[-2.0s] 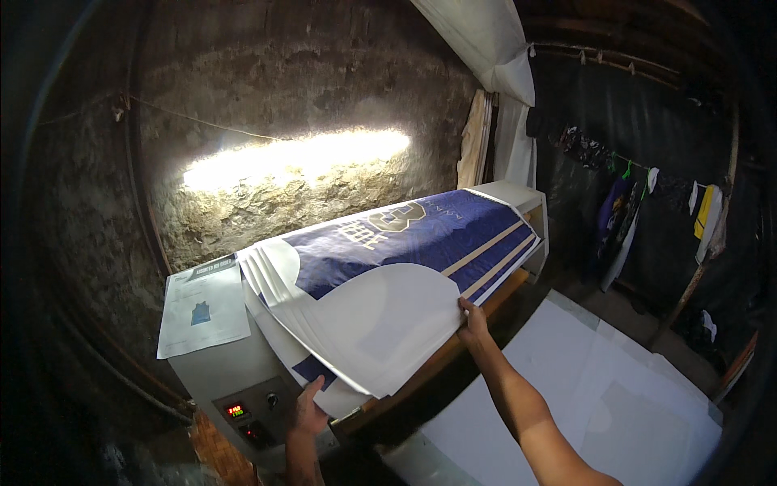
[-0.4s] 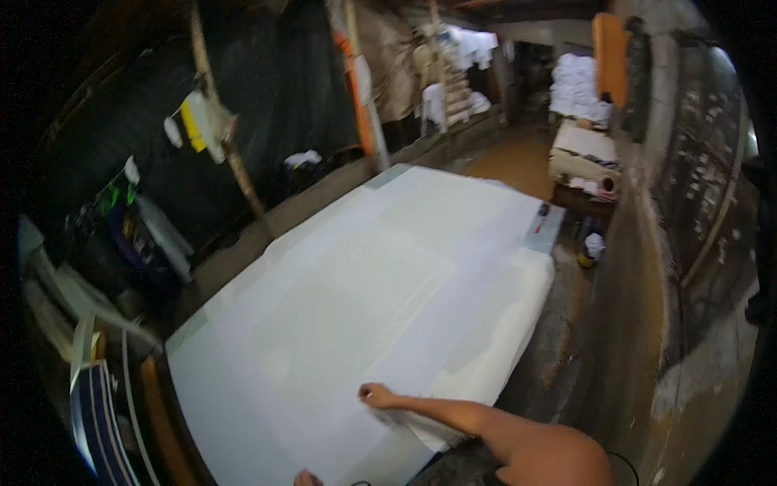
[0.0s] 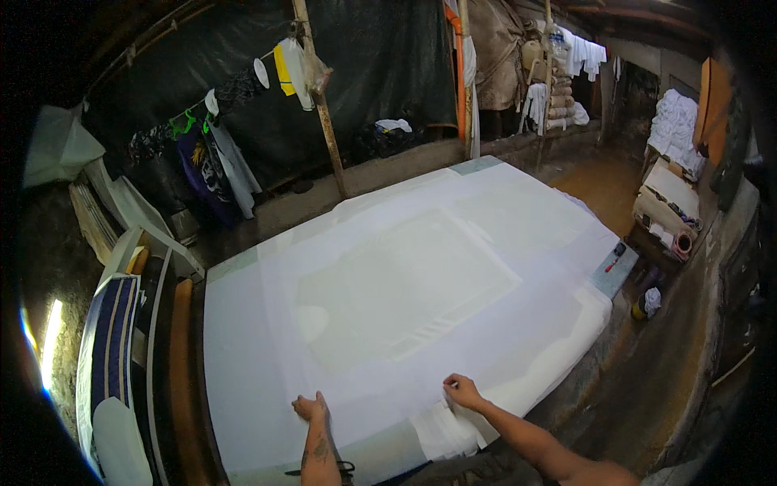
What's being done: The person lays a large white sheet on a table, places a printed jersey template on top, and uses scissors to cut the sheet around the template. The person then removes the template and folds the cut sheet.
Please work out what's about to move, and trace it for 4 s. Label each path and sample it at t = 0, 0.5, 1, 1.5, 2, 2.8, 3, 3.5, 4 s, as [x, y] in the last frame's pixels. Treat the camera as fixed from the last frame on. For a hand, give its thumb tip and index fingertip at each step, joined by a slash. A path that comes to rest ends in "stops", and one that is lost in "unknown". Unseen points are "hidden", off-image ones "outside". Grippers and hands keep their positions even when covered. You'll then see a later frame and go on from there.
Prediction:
long white fabric sheet: [407, 328] [314, 346] stops
white transfer paper sheet: [395, 292] [395, 292] [395, 292] [395, 292] [420, 292] [382, 309] [355, 322] [384, 342] [455, 301]
white transfer paper sheet: [516, 213] [516, 213] [516, 213] [516, 213] [543, 224] [506, 231] [459, 259] [409, 314] [464, 298]
left hand: [317, 395]/[300, 398] [357, 386]/[344, 383] [361, 373]/[351, 383] [346, 379]/[320, 386] [363, 377]/[327, 391] [355, 363]/[327, 372] [349, 362]/[321, 372] [326, 416]/[341, 409] [376, 411]/[363, 395]
right hand: [444, 386]/[445, 383] [459, 414]/[459, 408] [443, 394]/[440, 387] [521, 285]/[530, 270] [513, 276]/[521, 255] [458, 282]/[453, 278] [398, 312]/[392, 307] [364, 408]/[355, 406] [417, 357]/[408, 351]

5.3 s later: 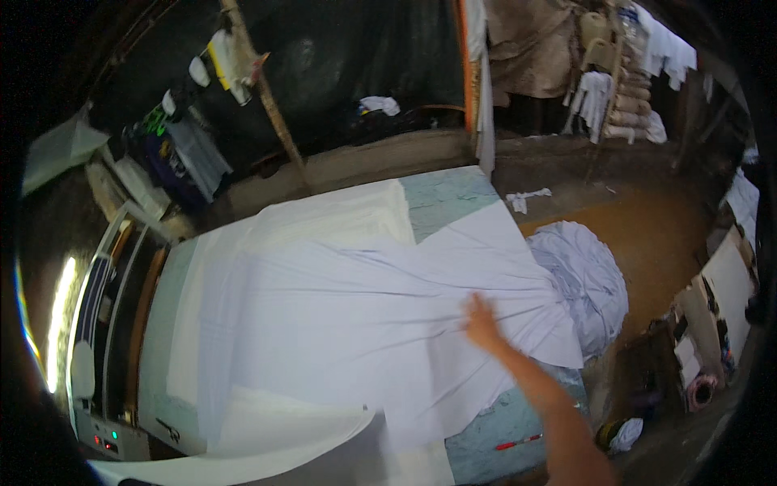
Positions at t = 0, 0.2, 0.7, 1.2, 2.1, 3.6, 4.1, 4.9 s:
long white fabric sheet: [388, 328] [381, 313] [400, 318] [437, 305] [411, 421] hidden hidden hidden
white transfer paper sheet: [243, 459] [228, 467] outside [133, 467] [181, 442] [295, 391] [295, 373] hidden
white transfer paper sheet: [255, 456] [241, 466] outside [118, 456] [183, 432] [296, 388] [298, 369] hidden
left hand: [250, 410]/[240, 390] [222, 428]/[211, 411] unknown
right hand: [460, 324]/[461, 305] [368, 376]/[367, 349] [522, 293]/[533, 278] [449, 339]/[452, 316] [272, 378]/[266, 362] [353, 420]/[351, 404] [360, 417]/[360, 401] [138, 361]/[144, 357]

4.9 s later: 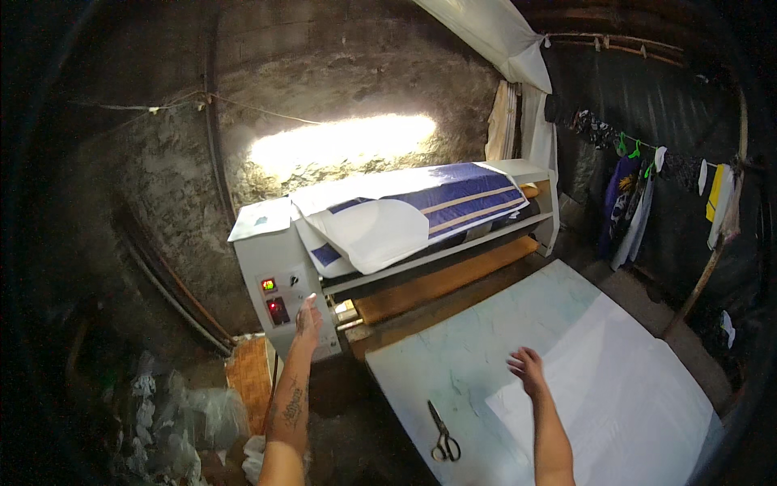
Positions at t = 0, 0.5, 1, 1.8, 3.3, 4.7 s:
stack of purple printed jersey templates: [407, 213] [397, 211] [392, 203] [405, 132] [603, 284] [598, 426]
left hand: [311, 297]/[311, 313] [330, 244]/[319, 245] [312, 240]/[319, 238] [278, 200]/[266, 208] [440, 340]/[459, 347] [488, 440]/[498, 448]
right hand: [521, 351]/[519, 349] [437, 244]/[434, 251] [440, 209]/[432, 214] [461, 126]/[457, 131] [727, 251]/[724, 245] [492, 473]/[513, 461]

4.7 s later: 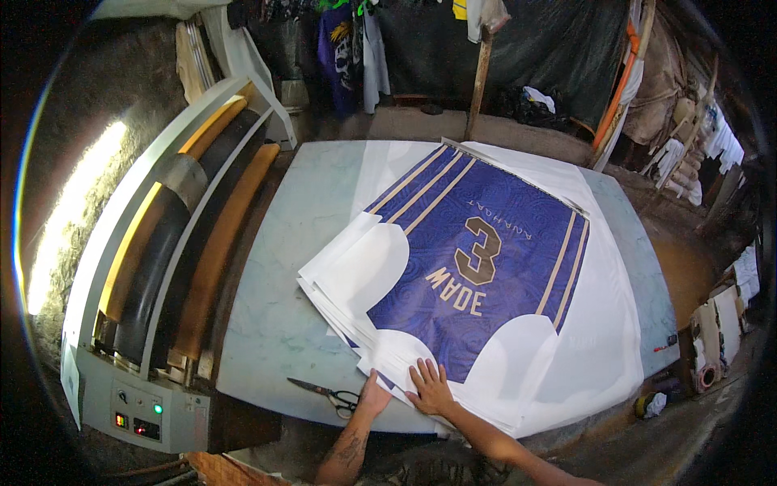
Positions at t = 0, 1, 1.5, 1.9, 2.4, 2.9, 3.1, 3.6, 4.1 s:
stack of purple printed jersey templates: [461, 273] [465, 272] [469, 268] [471, 269] [472, 268] [452, 234] [447, 217] [561, 205] [516, 297]
left hand: [373, 367]/[390, 362] [348, 322]/[363, 319] [363, 314]/[354, 309] [366, 319]/[356, 315] [359, 311]/[358, 304] [437, 367]/[474, 384] [440, 330]/[483, 311] [530, 268]/[519, 255] [473, 346]/[461, 342]
right hand: [407, 391]/[413, 366] [407, 385]/[407, 366] [407, 388]/[410, 365] [395, 387]/[403, 355] [399, 360]/[402, 350] [376, 214]/[376, 205] [428, 89]/[442, 81] [693, 248]/[694, 240] [575, 390]/[575, 385]

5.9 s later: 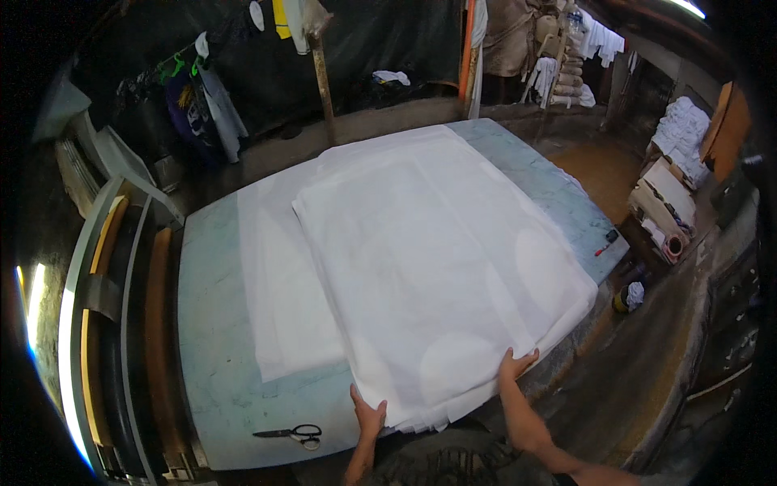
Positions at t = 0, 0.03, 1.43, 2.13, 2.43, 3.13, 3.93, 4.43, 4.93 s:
stack of purple printed jersey templates: [425, 286] [426, 286] [492, 194] stops
heaped length of white fabric: [576, 187] [576, 187] [576, 187] [576, 187] [578, 175] [591, 151] [593, 155] [608, 137] [608, 144]
left hand: [384, 401]/[357, 385] [385, 401]/[357, 385] [554, 256]/[549, 244] [609, 209]/[601, 202] [618, 211]/[610, 211] [600, 185]/[593, 176] [597, 190]/[593, 191] [605, 143]/[595, 141] [599, 142]/[593, 140]
right hand: [509, 349]/[532, 347] [512, 349]/[536, 345] [617, 270]/[614, 268] [629, 275]/[629, 277] [586, 208]/[585, 205] [600, 182]/[599, 182] [594, 164]/[590, 165] [608, 154]/[603, 154] [600, 144]/[590, 149]

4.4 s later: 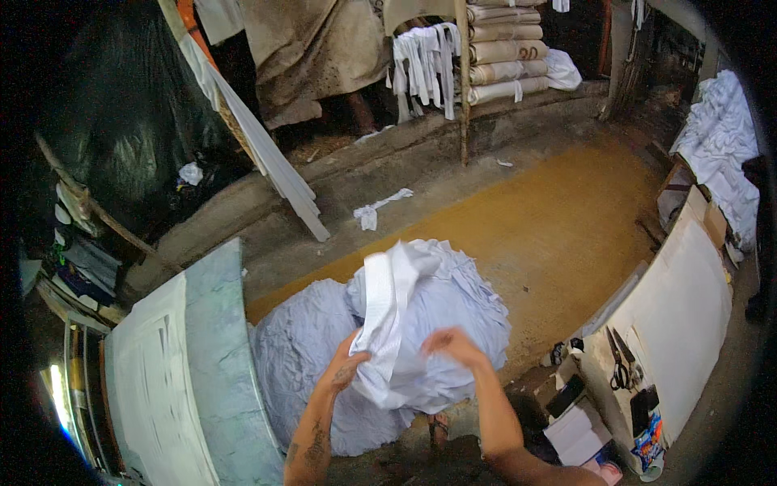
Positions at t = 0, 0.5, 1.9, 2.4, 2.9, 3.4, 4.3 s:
heaped length of white fabric: [413, 322] [394, 347] [362, 370] [321, 338] [301, 330] [306, 335] [212, 339]
left hand: [372, 354]/[371, 326] [304, 380]/[315, 356] [165, 399]/[146, 389] [120, 413]/[114, 402] [152, 420]/[142, 418] [160, 435]/[155, 433] [136, 448]/[131, 440]
right hand: [423, 354]/[414, 345] [354, 357]/[346, 349] [427, 322]/[418, 310] [411, 132]/[402, 123] [378, 70]/[360, 53] [312, 105]/[313, 102] [142, 14]/outside

